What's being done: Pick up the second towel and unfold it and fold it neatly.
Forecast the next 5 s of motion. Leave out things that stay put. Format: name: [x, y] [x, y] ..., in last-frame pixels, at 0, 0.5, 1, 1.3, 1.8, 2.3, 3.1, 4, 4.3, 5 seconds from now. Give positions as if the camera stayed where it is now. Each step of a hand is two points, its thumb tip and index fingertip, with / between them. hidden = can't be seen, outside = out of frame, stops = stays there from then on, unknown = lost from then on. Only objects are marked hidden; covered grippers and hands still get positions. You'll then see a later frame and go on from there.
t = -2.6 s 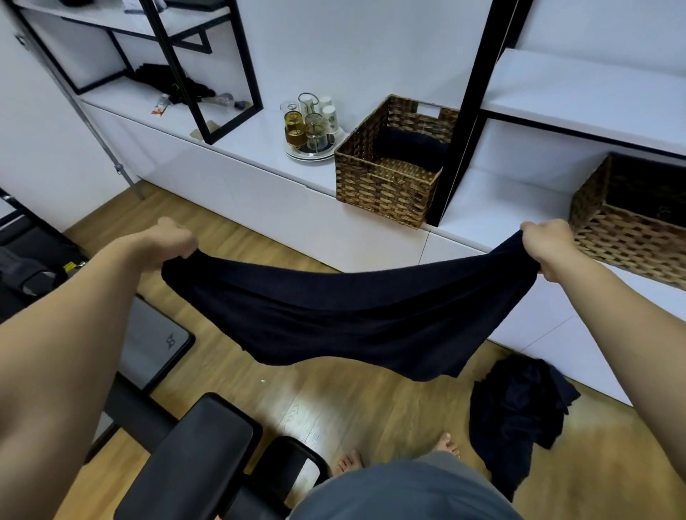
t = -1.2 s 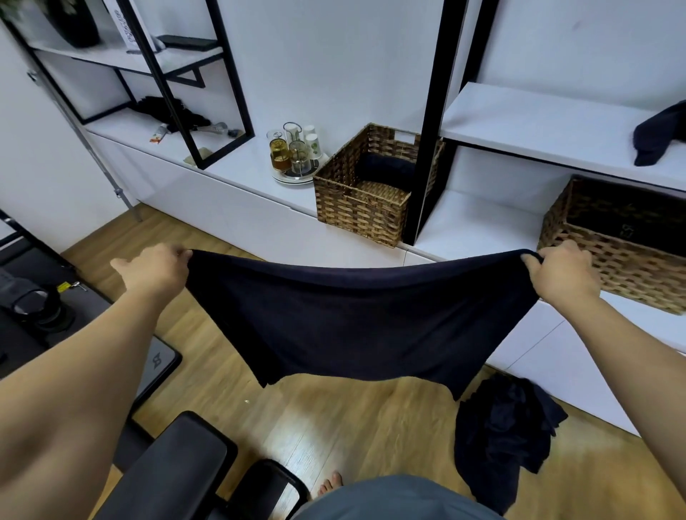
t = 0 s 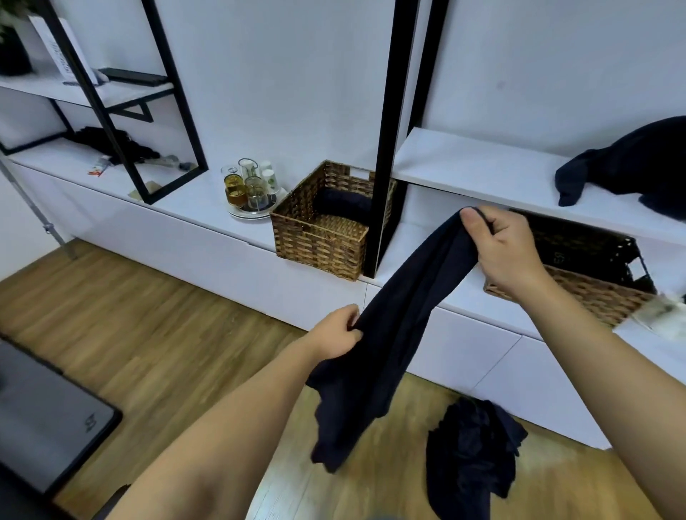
navy towel with white logo: [386, 332] [351, 311] [365, 313] [352, 322] [354, 327] [350, 327] [369, 365] [338, 318] [332, 290] [402, 259]
left hand: [359, 335]/[358, 330] [266, 287]/[244, 287] [181, 318]/[193, 314] [179, 290]/[182, 300] [179, 290]/[171, 289] [184, 243]/[189, 240] [350, 324]/[358, 329] [335, 244]/[347, 251] [276, 200]/[292, 204] [315, 146]/[320, 150]
right hand: [463, 213]/[473, 239] [497, 218]/[501, 243] [497, 215]/[508, 244] [508, 231]/[522, 260] [527, 236]/[540, 266] [495, 223]/[505, 245] [358, 327]/[361, 326] [367, 322]/[367, 310] [407, 279]/[417, 281] [541, 196]/[546, 185]

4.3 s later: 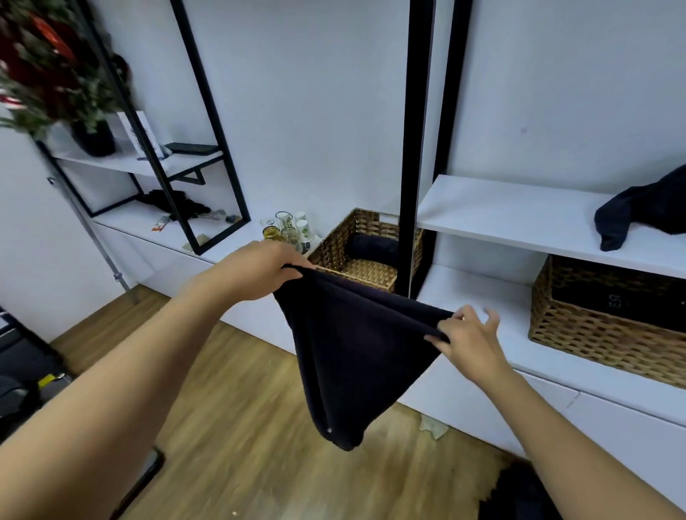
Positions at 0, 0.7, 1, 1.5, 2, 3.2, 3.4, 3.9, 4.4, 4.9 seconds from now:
navy towel with white logo: [354, 348] [421, 318] [460, 297] [525, 206] [524, 221] [515, 251] [521, 247] [519, 240] stops
left hand: [297, 266]/[313, 267] [334, 212]/[339, 215] [385, 178]/[391, 177] [468, 127]/[466, 126] [481, 153]/[479, 159] [495, 198]/[495, 195] [495, 203]/[495, 199] [493, 194]/[494, 189] [497, 196]/[493, 190] [496, 191]/[499, 184]
right hand: [432, 335]/[443, 337] [566, 253]/[570, 242] [641, 210]/[639, 199] [656, 135]/[659, 134] [611, 179]/[605, 174] [574, 212]/[564, 208] [580, 219]/[575, 215] [582, 218]/[580, 202] [558, 203]/[557, 184] [565, 206]/[563, 189]

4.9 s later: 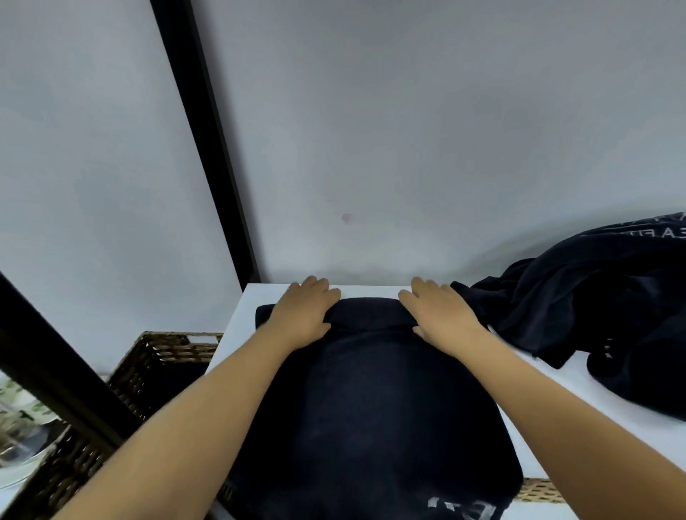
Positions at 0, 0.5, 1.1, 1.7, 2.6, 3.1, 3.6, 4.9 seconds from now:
navy towel with white logo: [373, 407] [369, 426] [377, 413] [371, 427] [372, 426] [369, 399] [371, 396] [362, 427]
left hand: [326, 323]/[328, 311] [340, 334]/[344, 320] [335, 339]/[338, 308] [341, 374]/[328, 351] [344, 357]/[332, 331] [335, 344]/[331, 309] [349, 360]/[342, 318] [315, 465]/[313, 380]
right hand: [422, 329]/[414, 304] [406, 340]/[397, 313] [403, 340]/[398, 304] [399, 369]/[400, 340] [396, 368]/[394, 321] [389, 336]/[393, 290] [411, 365]/[415, 323] [437, 458]/[450, 374]

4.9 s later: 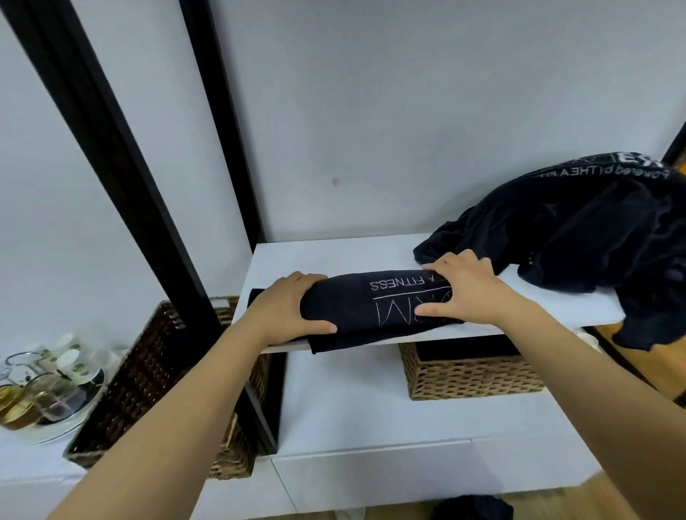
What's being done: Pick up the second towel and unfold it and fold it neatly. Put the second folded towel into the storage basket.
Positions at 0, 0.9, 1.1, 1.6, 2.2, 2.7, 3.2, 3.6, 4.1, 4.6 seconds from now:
navy towel with white logo: [364, 307] [386, 342] [350, 414] [84, 471] [179, 355] [204, 359] [210, 368] stops
left hand: [336, 327]/[327, 283] [324, 343]/[296, 316] [266, 416]/[257, 381] outside [135, 343]/[131, 333] [172, 357]/[173, 337] [181, 384]/[193, 346] [183, 389]/[195, 354] [148, 420]/[152, 379] outside
right hand: [415, 313]/[422, 273] [474, 338]/[489, 322] [458, 424]/[463, 395] [168, 461]/[192, 428] [220, 347]/[245, 339] [233, 369]/[253, 348] [232, 383]/[232, 347] [230, 389]/[237, 354] [164, 417]/[184, 382] outside

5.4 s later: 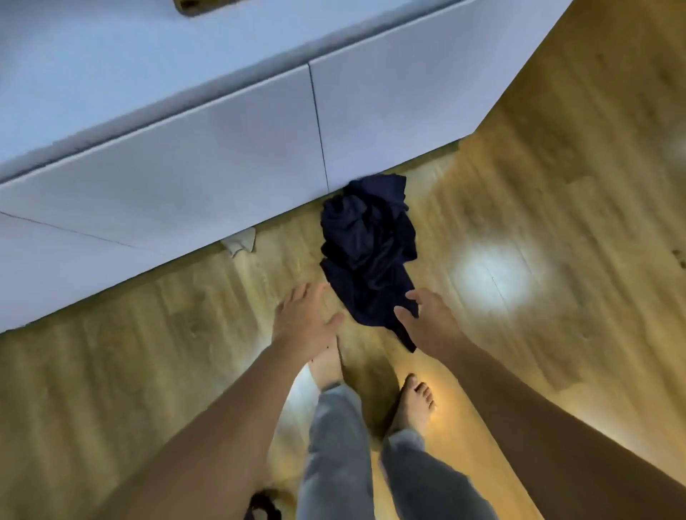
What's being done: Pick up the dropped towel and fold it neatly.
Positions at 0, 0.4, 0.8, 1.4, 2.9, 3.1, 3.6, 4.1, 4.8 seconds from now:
navy towel with white logo: [370, 252] [370, 252] [367, 247] [384, 173] hidden hidden hidden hidden hidden
left hand: [342, 306]/[327, 280] [356, 251]/[332, 244] [344, 237]/[336, 233] [274, 95]/[263, 74] unknown
right hand: [396, 303]/[406, 292] [384, 259]/[397, 265] [386, 254]/[390, 259] [472, 82]/[466, 94] unknown

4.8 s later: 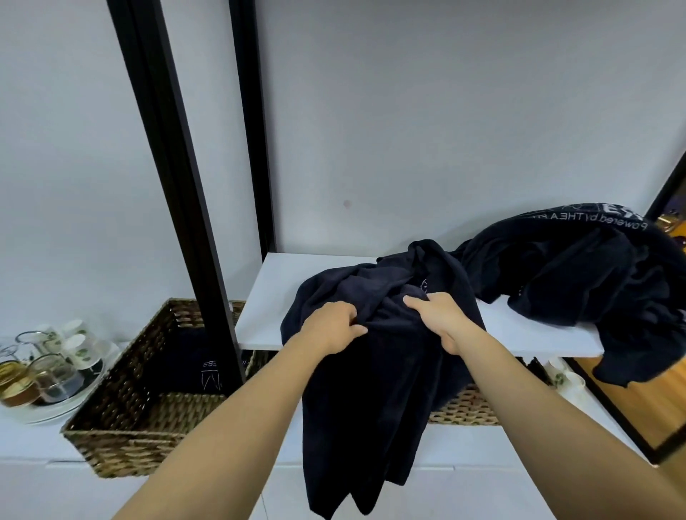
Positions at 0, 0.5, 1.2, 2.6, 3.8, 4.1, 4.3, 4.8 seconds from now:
navy towel with white logo: [375, 359] [408, 409] outside hidden hidden hidden hidden hidden
left hand: [360, 325]/[344, 326] [262, 382]/[269, 391] unknown
right hand: [407, 295]/[405, 304] [450, 344]/[442, 348] outside outside outside outside outside outside

